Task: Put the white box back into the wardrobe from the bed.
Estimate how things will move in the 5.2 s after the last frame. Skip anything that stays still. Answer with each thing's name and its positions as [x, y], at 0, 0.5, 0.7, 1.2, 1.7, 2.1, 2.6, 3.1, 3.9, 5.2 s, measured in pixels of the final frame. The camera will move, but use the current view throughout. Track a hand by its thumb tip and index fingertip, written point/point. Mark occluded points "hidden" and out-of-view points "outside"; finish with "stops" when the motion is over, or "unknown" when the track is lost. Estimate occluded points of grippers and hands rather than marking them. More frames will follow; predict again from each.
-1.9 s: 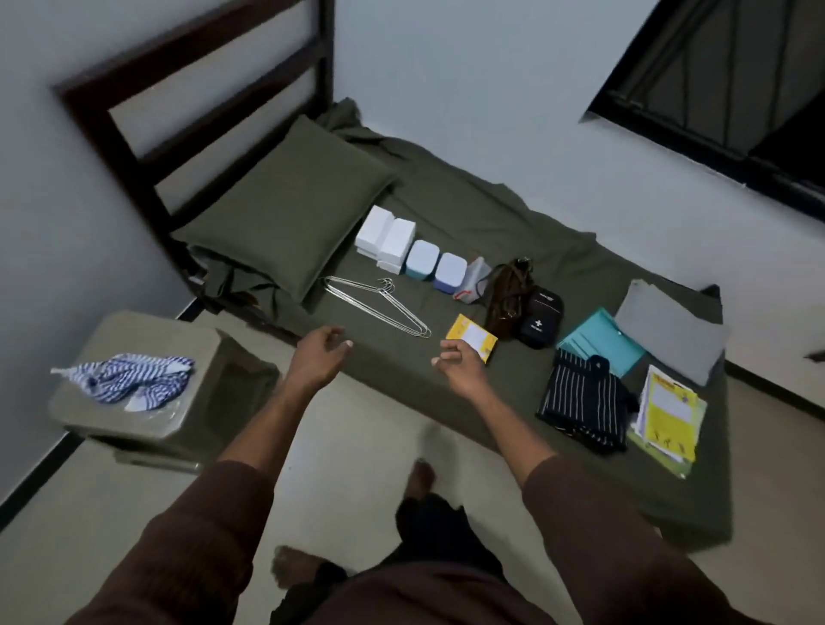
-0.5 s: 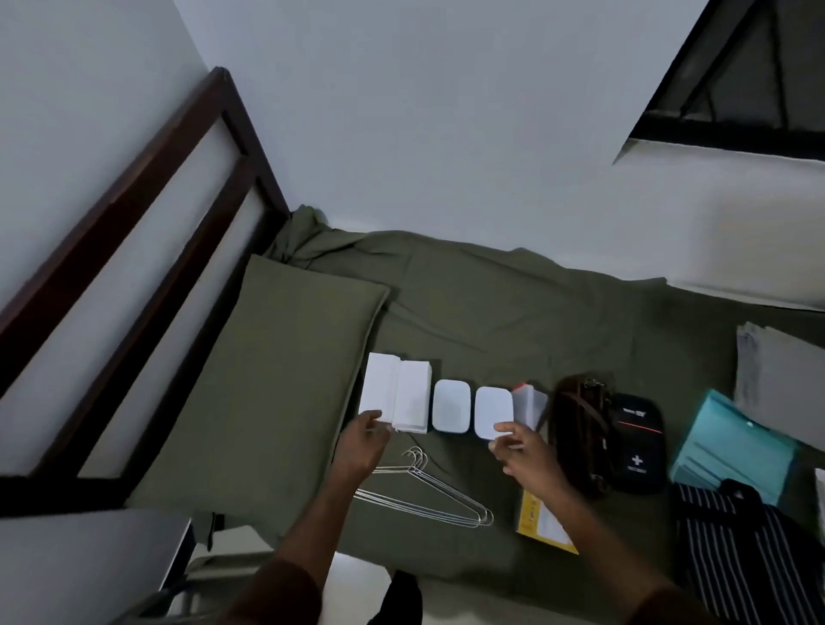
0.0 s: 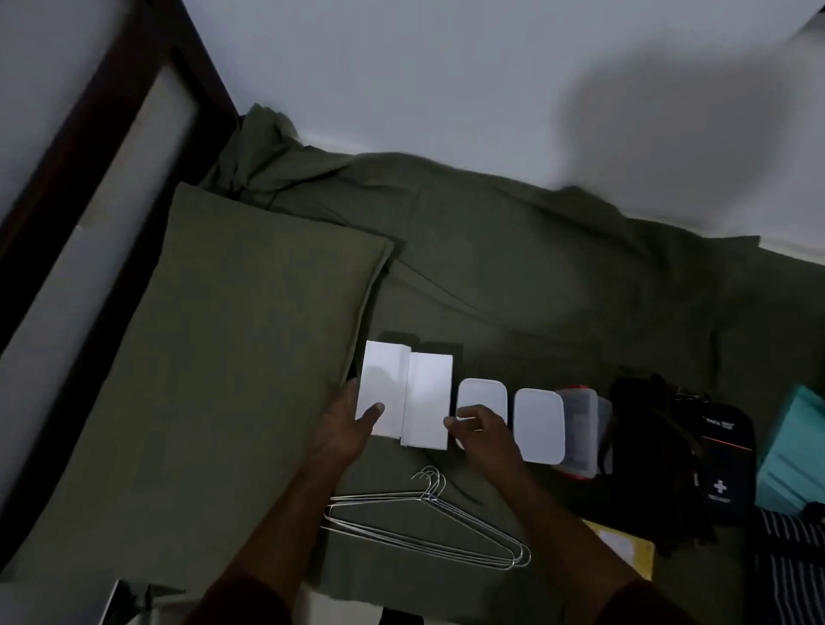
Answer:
white cardboard box: [384, 383] [382, 376] [381, 377] [389, 423] [362, 426] [376, 449] [379, 440] [373, 456] [369, 465] hidden
white cardboard box: hidden hidden hidden hidden [399, 438] [375, 398] [360, 409] [365, 406] [358, 426] hidden
white cardboard box: [428, 398] [427, 395] [425, 401] [442, 428] [453, 459] [447, 453] [430, 438] [427, 446] [423, 459] hidden
white cardboard box: hidden hidden hidden hidden [427, 476] [416, 468] [419, 492] [415, 389] [425, 415] hidden
left hand: [381, 407]/[357, 383] [397, 389]/[372, 382] [393, 387]/[378, 385] [409, 423]/[398, 417] [377, 431]/[346, 429] [384, 435]/[364, 447] [391, 436]/[368, 431] [383, 491]/[364, 425] [386, 490]/[350, 428] unknown
right hand: [442, 418]/[452, 416] [404, 403]/[448, 393] [399, 403]/[442, 403] [417, 434]/[438, 419] [431, 468]/[452, 446] [427, 466]/[445, 438] [415, 457]/[418, 430] [419, 491]/[424, 417] [412, 491]/[431, 420] unknown

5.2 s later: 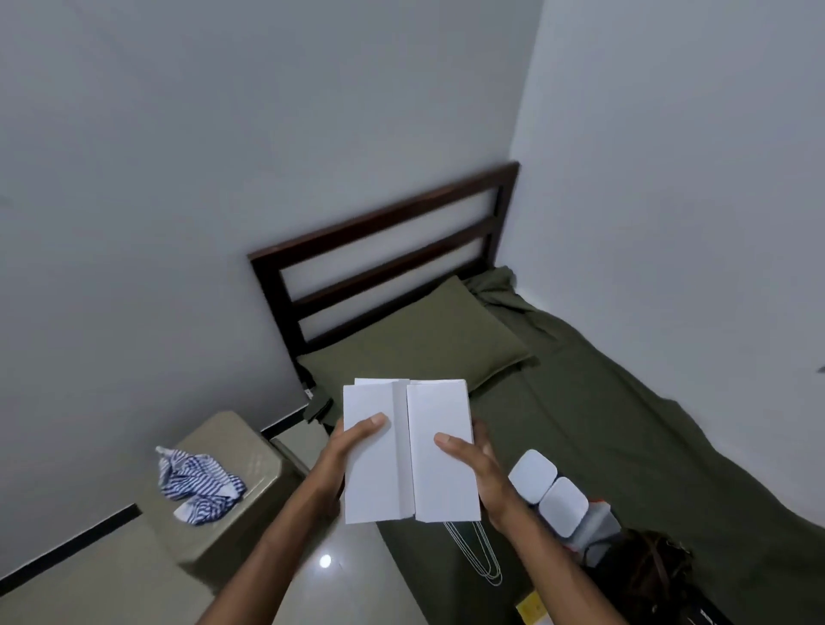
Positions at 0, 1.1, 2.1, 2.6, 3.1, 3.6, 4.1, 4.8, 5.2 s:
white cardboard box: [442, 450] outside hidden hidden hidden hidden hidden hidden hidden
left hand: [376, 424]/[377, 414] outside unknown
right hand: [429, 446]/[440, 421] outside unknown

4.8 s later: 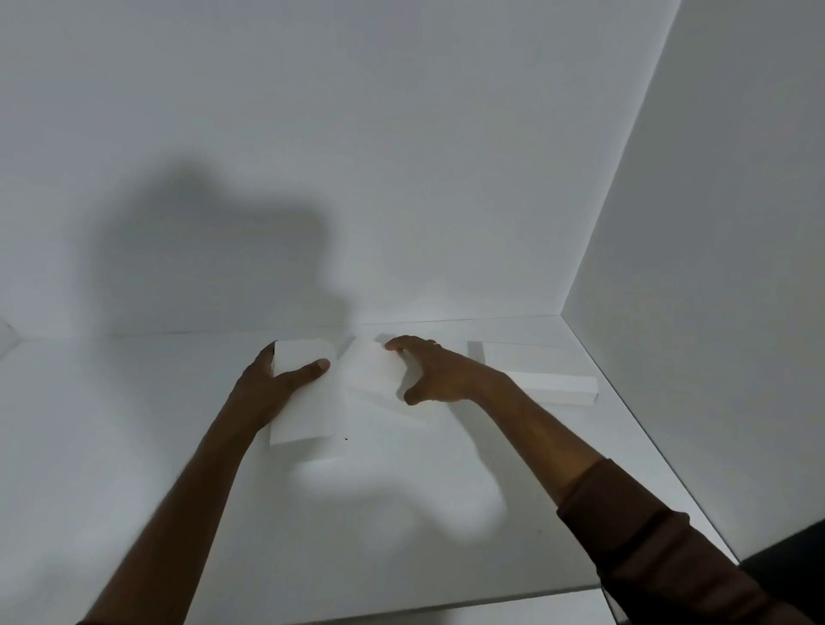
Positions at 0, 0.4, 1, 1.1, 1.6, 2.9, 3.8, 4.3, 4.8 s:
white cardboard box: [303, 393] [291, 397] [304, 392] [303, 393] [370, 398] [563, 450] stops
white cardboard box: [313, 446] [313, 446] [313, 446] [313, 446] [313, 446] [313, 446] [309, 445] [423, 474] [426, 465]
white cardboard box: [539, 372] [539, 372] [525, 363] [524, 361] stops
white cardboard box: [389, 379] [391, 375] [391, 375] [391, 375] hidden [390, 362] [404, 369] stops
left hand: [326, 361]/[302, 349] [316, 364]/[293, 350] [324, 360]/[303, 349] [322, 359]/[298, 350] [395, 350]/[365, 304] [410, 394]/[413, 349] [320, 500]/[281, 414] [405, 525]/[412, 420] [425, 383]/[402, 348]
right hand: [412, 397]/[390, 347] [447, 366]/[449, 326] [474, 357]/[480, 332] [450, 356]/[456, 329] [398, 348]/[409, 313] [514, 379]/[502, 344] [515, 379]/[514, 385] [512, 378]/[511, 385] [502, 371]/[510, 345]

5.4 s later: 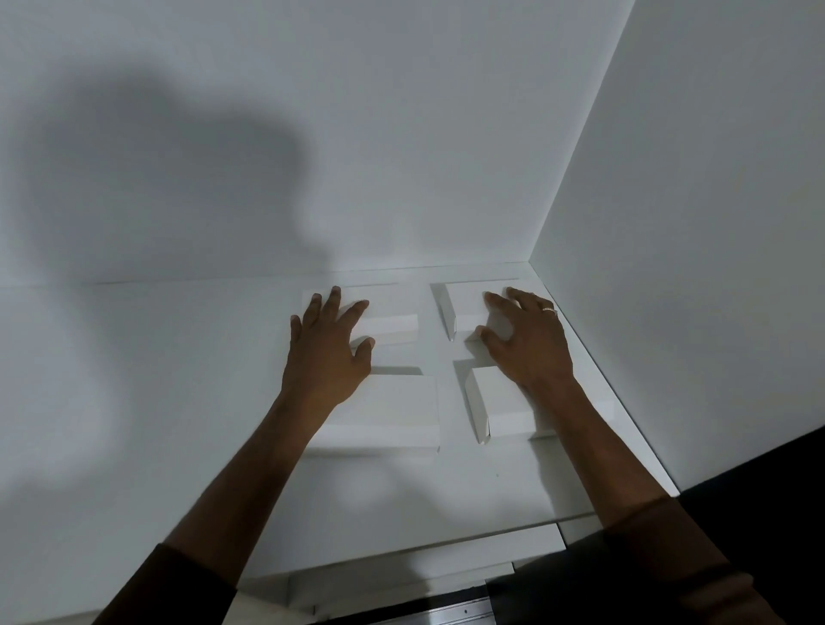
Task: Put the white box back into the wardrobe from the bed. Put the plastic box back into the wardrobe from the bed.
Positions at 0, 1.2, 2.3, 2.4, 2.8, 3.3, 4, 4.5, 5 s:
white cardboard box: [494, 305] [513, 305] stops
left hand: [366, 335]/[355, 297] [353, 322]/[331, 291] outside outside unknown
right hand: [484, 330]/[492, 300] [506, 309]/[498, 304] outside unknown

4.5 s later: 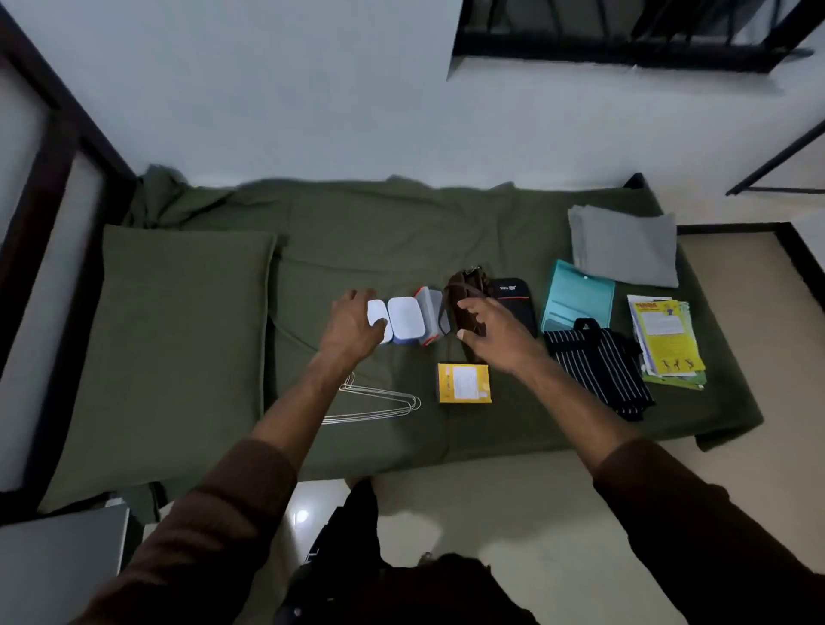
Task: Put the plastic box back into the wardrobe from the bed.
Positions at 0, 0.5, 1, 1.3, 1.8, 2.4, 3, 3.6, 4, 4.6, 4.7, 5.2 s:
teal plastic box with white lid: [378, 321] [378, 321] [372, 324] [371, 327] [374, 311] [332, 273] [255, 390] outside hidden hidden hidden hidden
purple plastic box with white lid: [406, 318] [406, 318] [406, 318] [404, 329] [413, 308] [365, 249] [282, 341] hidden hidden hidden hidden hidden
left hand: [379, 324]/[369, 297] [361, 331]/[348, 319] [370, 330]/[348, 329] [378, 328]/[361, 336] [373, 317]/[367, 322] [340, 271]/[334, 278] [267, 383]/[271, 395] unknown
right hand: [461, 333]/[461, 304] [414, 342]/[414, 321] [407, 314]/[398, 292] [409, 331]/[405, 308] [406, 303]/[408, 285] [357, 226]/[359, 230] [262, 320]/[270, 334] unknown

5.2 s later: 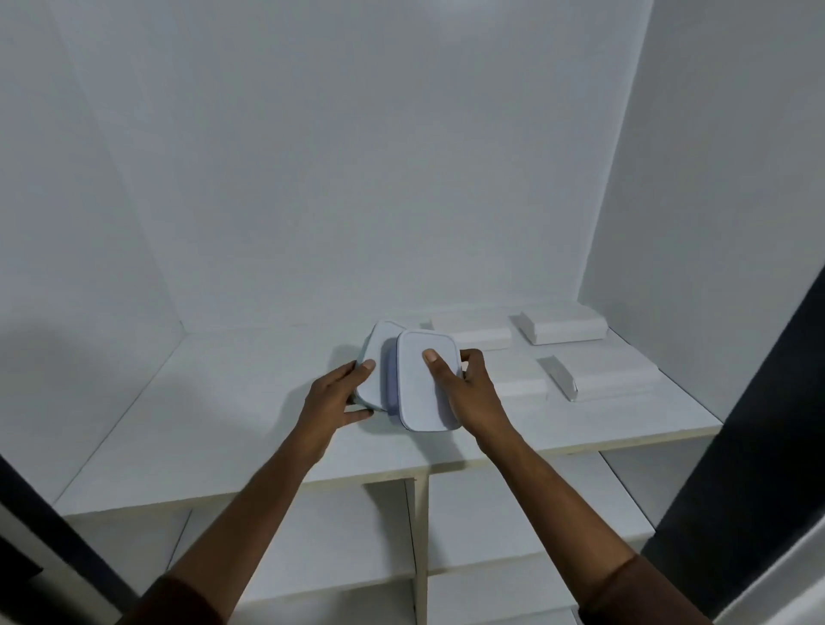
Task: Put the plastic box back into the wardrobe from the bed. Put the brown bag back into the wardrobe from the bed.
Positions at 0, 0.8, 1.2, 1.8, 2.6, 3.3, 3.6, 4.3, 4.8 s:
teal plastic box with white lid: [379, 365] [380, 342] [383, 344] [382, 341] [382, 338] [382, 338] [382, 338] hidden hidden
purple plastic box with white lid: [427, 380] [371, 386] [370, 383] [372, 387] [376, 392] [366, 389] [366, 389] hidden hidden
left hand: [373, 367]/[371, 366] [357, 299]/[350, 316] [352, 301]/[351, 318] [367, 353]/[354, 322] [365, 364]/[327, 317] [420, 366]/[429, 354] [562, 575]/[579, 565] unknown
right hand: [430, 351]/[447, 356] [359, 368]/[365, 369] [405, 339]/[413, 345] [370, 411]/[401, 355] [383, 419]/[399, 364] [441, 429]/[454, 403] [562, 587]/[579, 575] unknown

